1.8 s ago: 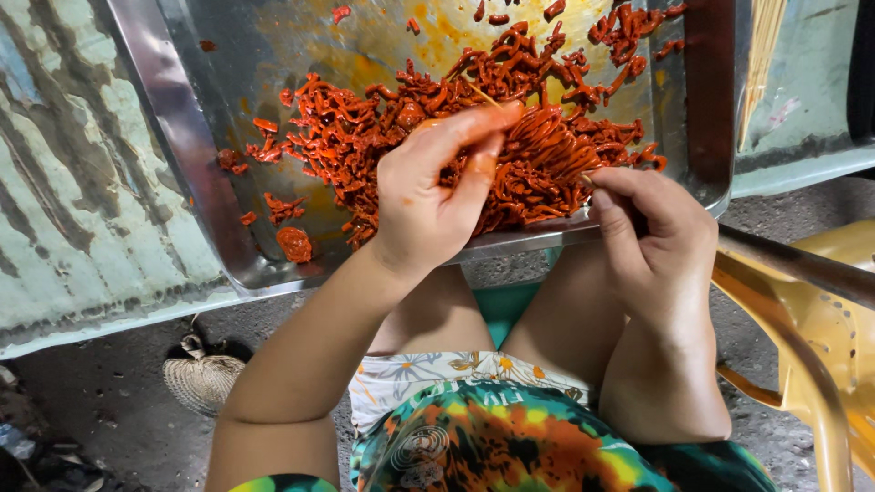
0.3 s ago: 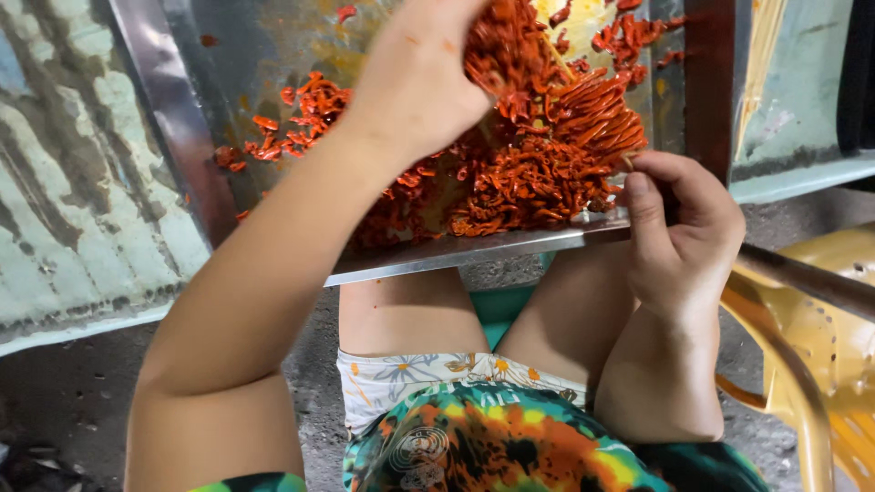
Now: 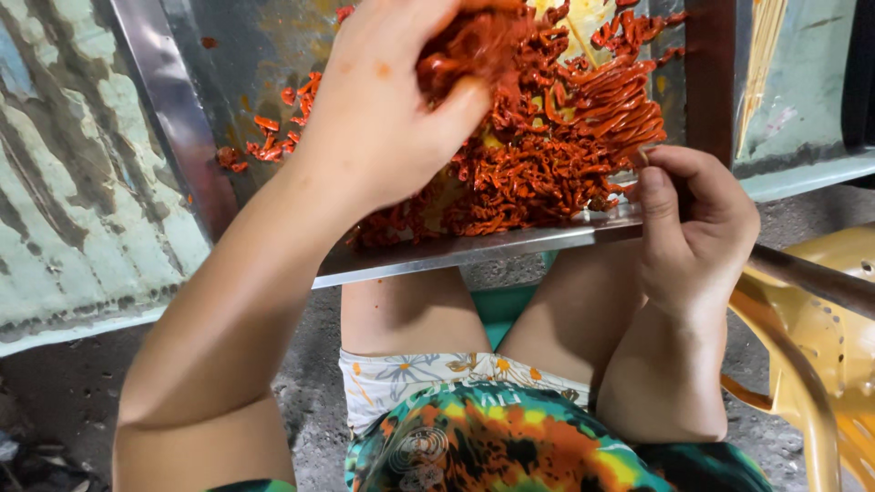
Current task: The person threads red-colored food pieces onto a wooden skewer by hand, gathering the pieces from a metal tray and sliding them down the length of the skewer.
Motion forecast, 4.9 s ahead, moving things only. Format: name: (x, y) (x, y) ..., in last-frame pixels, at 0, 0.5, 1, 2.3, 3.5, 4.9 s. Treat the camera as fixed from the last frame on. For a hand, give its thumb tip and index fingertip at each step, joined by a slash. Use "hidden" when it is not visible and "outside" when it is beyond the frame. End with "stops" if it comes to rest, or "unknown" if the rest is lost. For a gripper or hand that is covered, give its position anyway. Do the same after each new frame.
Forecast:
wooden skewer threaded with red food: (615, 104) (595, 109) (577, 117) (502, 181) stops
red food piece: hidden hidden hidden (413, 158) (420, 149) (461, 155)
left hand: (471, 89)/(493, 6) (372, 185)/(381, 158) (434, 151)/(423, 131) (406, 146)/(395, 126) (403, 149)/(402, 130) (461, 165)/(463, 131)
right hand: (650, 172)/(650, 164) (637, 177)/(638, 167) (614, 187)/(621, 169) (561, 216)/(561, 201) (564, 213)/(562, 199) (554, 216)/(554, 199)

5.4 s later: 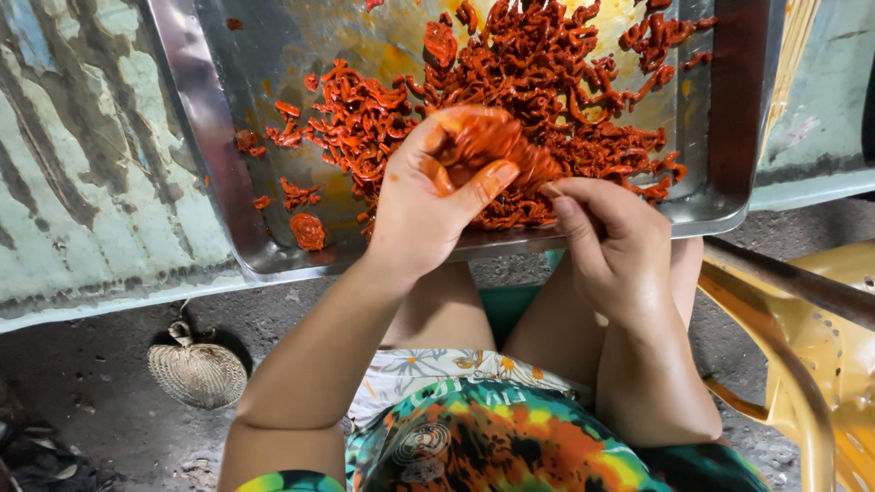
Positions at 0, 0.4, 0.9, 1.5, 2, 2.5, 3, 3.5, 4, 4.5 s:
wooden skewer threaded with red food: (503, 150) (554, 125) (552, 124) (560, 144) (511, 184) (515, 188) (511, 189) (504, 188) (487, 167) (499, 159)
red food piece: hidden hidden hidden hidden (433, 143) (454, 162) (460, 160) (480, 162) hidden hidden
left hand: (506, 172)/(493, 119) (379, 180)/(380, 160) (388, 169)/(387, 154) (409, 167)/(398, 150) (416, 133)/(427, 121) (439, 149)/(451, 132) (447, 160)/(448, 140) (472, 187)/(469, 141) (508, 195)/(498, 148) (482, 214)/(463, 148)
right hand: (560, 201)/(559, 186) (595, 184)/(585, 187) (591, 199)/(584, 192) (601, 222)/(602, 199) (565, 241)/(567, 221) (564, 242)/(566, 225) (561, 236)/(561, 220) (550, 234)/(551, 217) (535, 229)/(541, 211) (548, 210)/(554, 196)

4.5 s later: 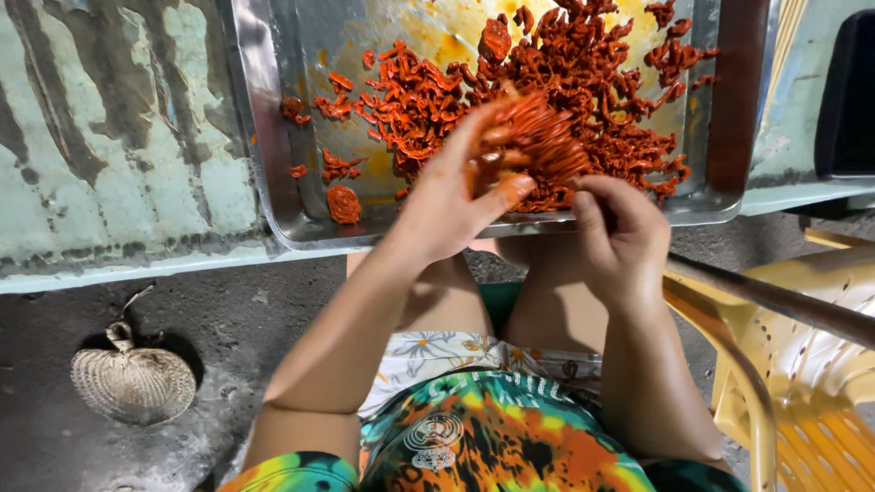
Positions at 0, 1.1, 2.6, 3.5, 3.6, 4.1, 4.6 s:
wooden skewer threaded with red food: (539, 139) (663, 132) (605, 149) (556, 174) stops
left hand: (520, 191)/(507, 124) (553, 93)/(572, 30) (509, 110)/(510, 87) (503, 128)/(499, 96) (507, 131)/(503, 99) (494, 118)/(498, 106) (504, 133)/(508, 115)
right hand: (578, 192)/(583, 181) (667, 202)/(669, 196) (636, 215)/(641, 197) (608, 234)/(609, 217) stops

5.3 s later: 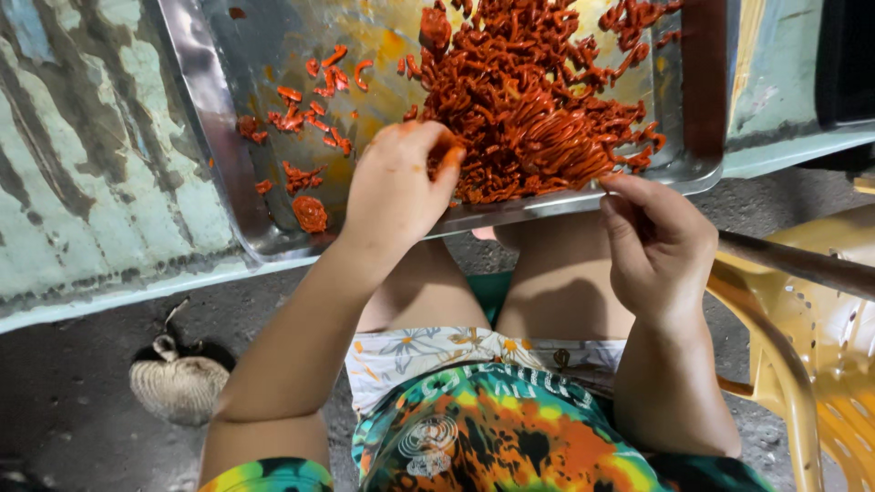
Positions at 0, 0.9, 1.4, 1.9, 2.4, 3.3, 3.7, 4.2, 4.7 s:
wooden skewer threaded with red food: (558, 141) (511, 166) (510, 163) (512, 162) (497, 153) (642, 77) (646, 78) (649, 72) (612, 90)
red food piece: (446, 153) (443, 144) (454, 133) (476, 133) hidden hidden hidden hidden hidden
left hand: (464, 150)/(450, 142) (436, 135)/(441, 111) (439, 132)/(444, 113) (462, 140)/(467, 121) (494, 156)/(492, 128) (517, 85)/outside (488, 137)/(484, 76) (517, 50)/outside (425, 163)/(425, 129)
right hand: (608, 200)/(612, 181) (577, 218)/(574, 203) (578, 215)/(576, 197) (572, 215)/(571, 198) (552, 213)/(549, 196) (651, 175)/(648, 164) (655, 180)/(650, 170) (660, 175)/(654, 157) (634, 179)/(634, 157)

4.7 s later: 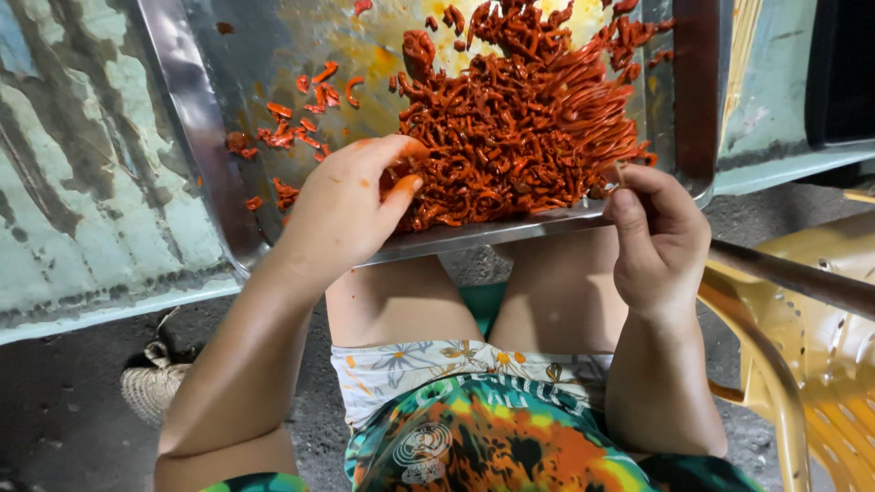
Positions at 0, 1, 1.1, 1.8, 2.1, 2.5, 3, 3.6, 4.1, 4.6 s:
wooden skewer threaded with red food: (596, 107) (605, 121) (595, 122) (563, 130) (563, 129) (563, 130) (565, 124) (570, 118) (569, 124) (563, 132)
red food piece: hidden (528, 44) (528, 62) (524, 69) (528, 72) (530, 78) hidden hidden hidden hidden
left hand: (415, 181)/(415, 147) (524, 56)/(524, 36) (523, 66)/(528, 48) (506, 73)/(511, 50) (509, 79)/(514, 58) (512, 87)/(513, 59) (510, 109)/(523, 79) (482, 125)/(484, 91) (521, 133)/(527, 86) (505, 93)/(539, 86)
right hand: (621, 192)/(620, 171) (641, 199)/(644, 180) (635, 200)/(637, 182) (615, 202)/(619, 186) (614, 201)/(617, 185) (613, 198)/(616, 184) (610, 198)/(614, 182) (608, 197)/(609, 181) (608, 203)/(593, 196) (606, 206)/(602, 194)

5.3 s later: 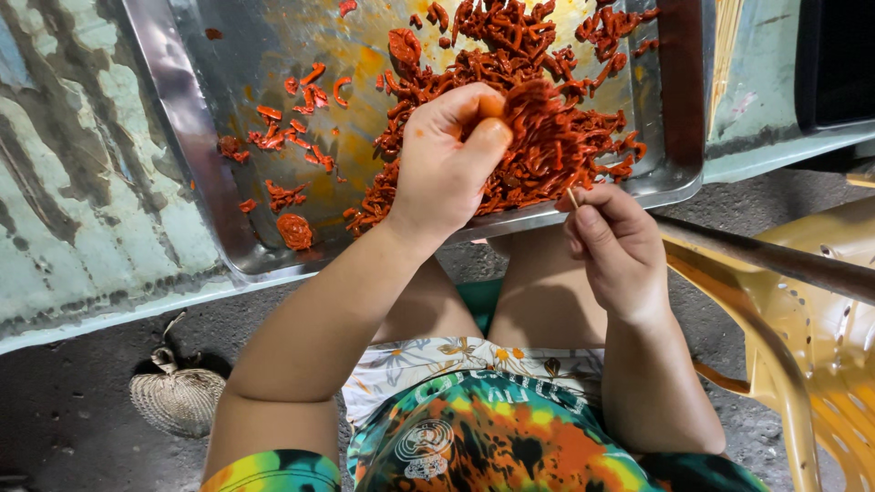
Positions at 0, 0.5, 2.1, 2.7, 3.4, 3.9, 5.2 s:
wooden skewer threaded with red food: (541, 134) (558, 109) outside hidden hidden hidden hidden
left hand: (500, 126)/(504, 139) (493, 143)/(485, 80) outside outside (440, 190)/(437, 166) (442, 199)/(440, 172) (444, 197)/(439, 175)
right hand: (586, 213)/(576, 202) (580, 205)/(582, 189) (662, 210)/(636, 196) (686, 186)/(726, 130) (764, 151)/(833, 98) (726, 131)/(781, 57) (732, 113)/(797, 44)

